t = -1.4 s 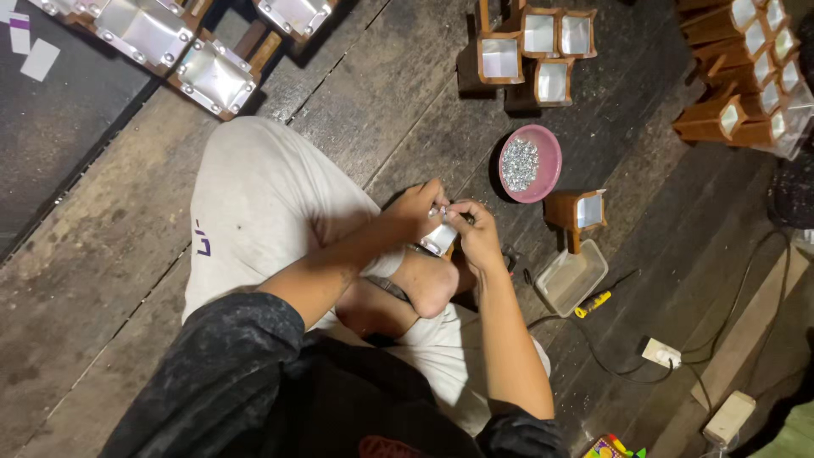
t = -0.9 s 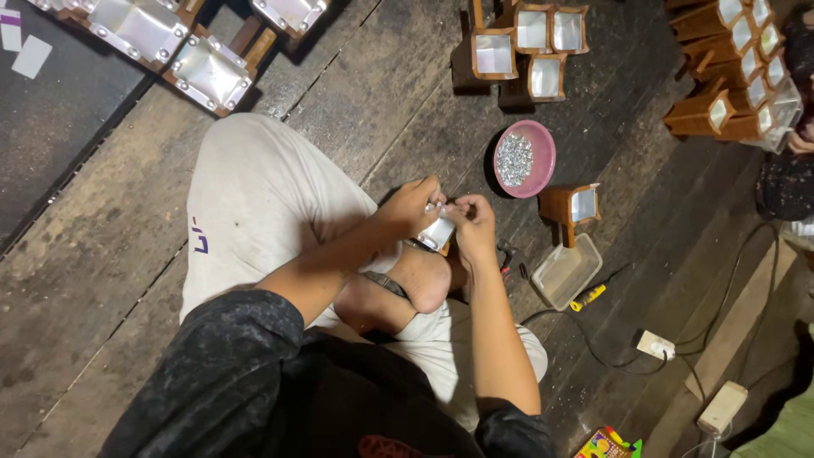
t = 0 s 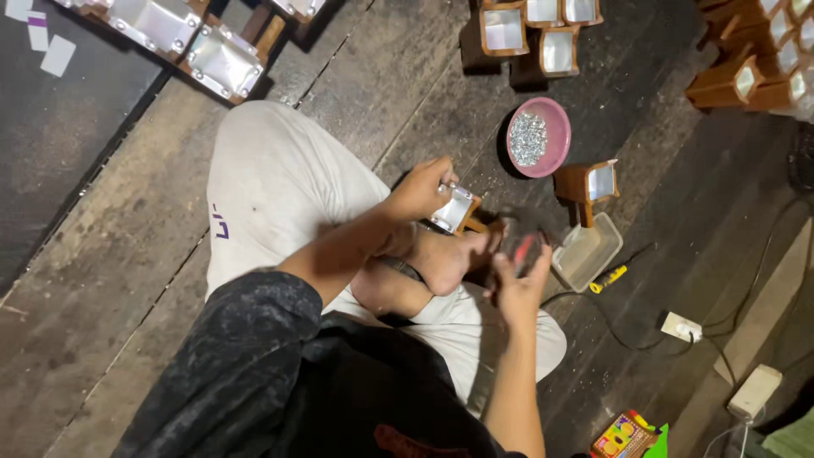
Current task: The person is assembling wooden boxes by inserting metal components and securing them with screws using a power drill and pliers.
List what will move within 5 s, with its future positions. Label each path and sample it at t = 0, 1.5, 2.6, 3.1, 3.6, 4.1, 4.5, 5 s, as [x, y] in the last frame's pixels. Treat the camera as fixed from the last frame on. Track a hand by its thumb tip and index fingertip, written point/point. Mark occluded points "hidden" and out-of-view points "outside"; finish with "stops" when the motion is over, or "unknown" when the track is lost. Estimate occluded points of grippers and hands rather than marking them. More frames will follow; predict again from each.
wooden box with metal lining and handle: [455, 210] [452, 212] [459, 202] [463, 195] [460, 204] [456, 209] [456, 210] [442, 213]
hammer with red and black handle: [520, 254] [481, 231] [536, 282] [513, 261] stops
small metal strip: hidden hidden hidden hidden hidden hidden [592, 255] [465, 193]
left hand: [450, 189]/[443, 180] [449, 194]/[443, 186] [451, 184]/[452, 174] [447, 190]/[463, 164] [453, 189]/[462, 176] [455, 189]/[461, 182] [457, 192]/[461, 186] [441, 193]/[447, 185]
right hand: [499, 248]/[542, 236] [463, 234]/[486, 208] [532, 265]/[543, 268] [543, 233]/[555, 229] [591, 253]/[593, 246] [571, 243]/[574, 245] [583, 250]/[586, 251] [476, 203]/[476, 197]

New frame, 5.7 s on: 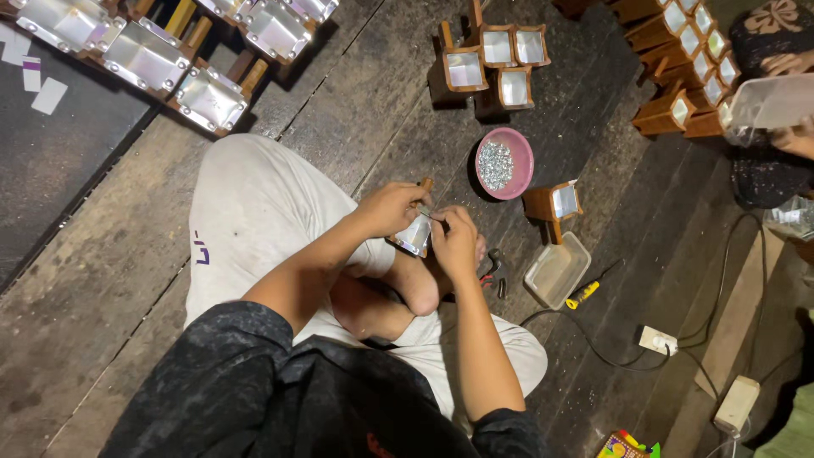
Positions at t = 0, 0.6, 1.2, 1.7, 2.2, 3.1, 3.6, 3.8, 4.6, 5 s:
dark red power drill: hidden hidden hidden [500, 457] [512, 422] [550, 311] [507, 257] [501, 250] [500, 242] [496, 240]
right hand: [433, 221]/[432, 218] [430, 221]/[429, 215] [430, 219]/[430, 212] [537, 400]/[543, 412] unknown

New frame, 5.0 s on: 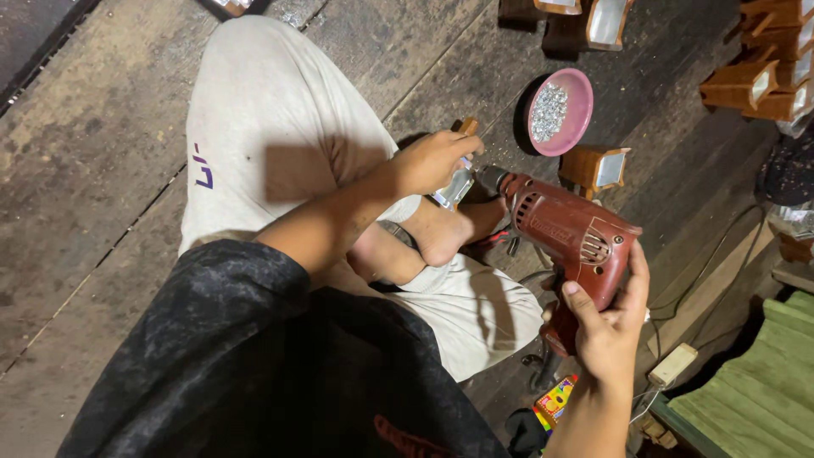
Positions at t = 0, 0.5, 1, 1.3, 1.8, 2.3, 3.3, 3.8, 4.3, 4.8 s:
dark red power drill: [572, 235] [572, 234] [574, 232] [572, 230] [571, 223] [567, 224] [570, 229] [592, 240] [581, 235] [572, 229]
right hand: [568, 288]/[631, 245] [567, 285]/[629, 238] [567, 285]/[630, 236] [566, 282]/[626, 234] [564, 280]/[626, 232] [564, 278]/[625, 229] [563, 277]/[616, 225] [581, 292]/[645, 246] [569, 283]/[631, 239] [560, 278]/[619, 234]

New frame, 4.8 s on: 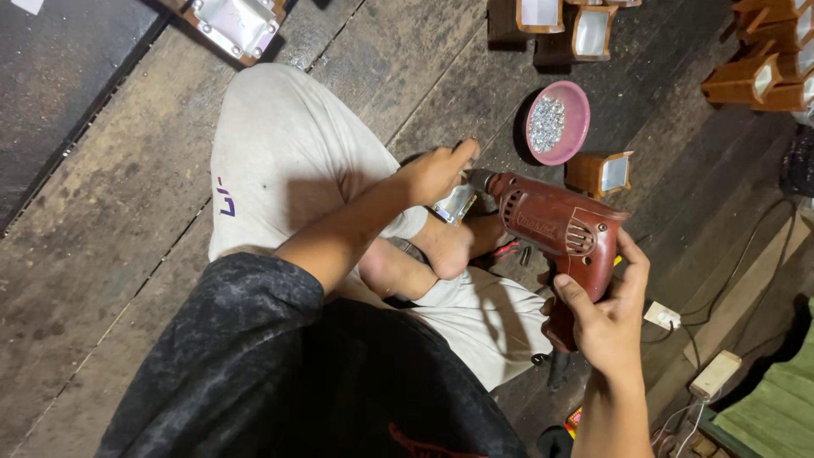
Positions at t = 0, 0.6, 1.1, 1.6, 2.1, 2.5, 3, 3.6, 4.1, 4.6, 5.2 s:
dark red power drill: [563, 229] [565, 229] [563, 227] [563, 228] [567, 220] [566, 218] [560, 219] [682, 321] [555, 408] [494, 396] [497, 393]
left hand: [456, 180]/[470, 161] [453, 181]/[472, 163] [456, 181]/[470, 163] [457, 182]/[469, 164] [453, 181]/[468, 163] [451, 179]/[468, 163] [448, 178]/[468, 164] [460, 182]/[470, 168] [462, 181]/[471, 168] [459, 179]/[467, 170] [471, 188]/[476, 176]
right hand: [561, 278]/[616, 232] [564, 278]/[619, 235] [561, 278]/[615, 234] [561, 277]/[608, 236] [562, 273]/[611, 232] [562, 271]/[610, 231] [557, 273]/[609, 228] [646, 362]/[718, 339] [553, 434]/[543, 407] [509, 407]/[516, 408] [547, 139]/[554, 130]

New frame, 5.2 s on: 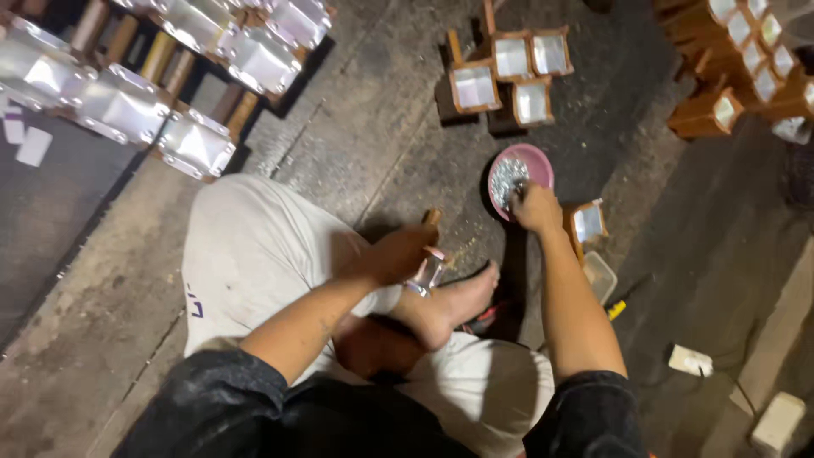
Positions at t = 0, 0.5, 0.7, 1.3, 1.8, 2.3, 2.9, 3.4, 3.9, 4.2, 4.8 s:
small silver screw: hidden hidden [523, 187] [454, 258] [438, 253] [440, 251] stops
right hand: [513, 195]/[519, 185] [519, 186]/[522, 183] [527, 187]/[530, 186] [456, 262]/[457, 254] [438, 254]/[437, 248] [435, 253]/[436, 247] [438, 250]/[438, 247] [439, 249]/[438, 246] [436, 248]/[436, 245] [433, 251]/[435, 243] [438, 244]/[447, 236]

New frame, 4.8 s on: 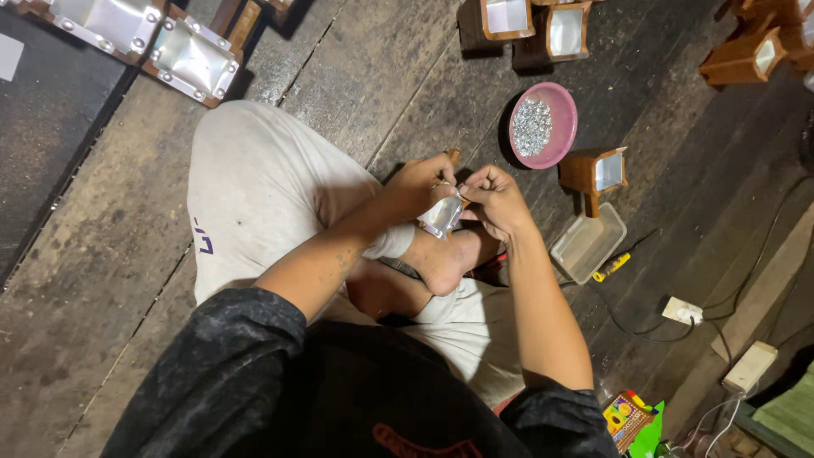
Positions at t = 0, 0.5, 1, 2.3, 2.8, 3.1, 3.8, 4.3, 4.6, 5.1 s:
hammer with red and black handle: [500, 258] [500, 258] [500, 258] [537, 250] [486, 247] [491, 246] [478, 242] [475, 249] [489, 243] [522, 263]
right hand: [456, 190]/[466, 182] [458, 195]/[471, 187] [458, 197]/[470, 191] [521, 262]/[552, 239] [468, 256]/[494, 225] [471, 253]/[493, 229] [472, 248]/[489, 225] [467, 256]/[480, 238] [480, 261]/[496, 240] [516, 259]/[526, 250]

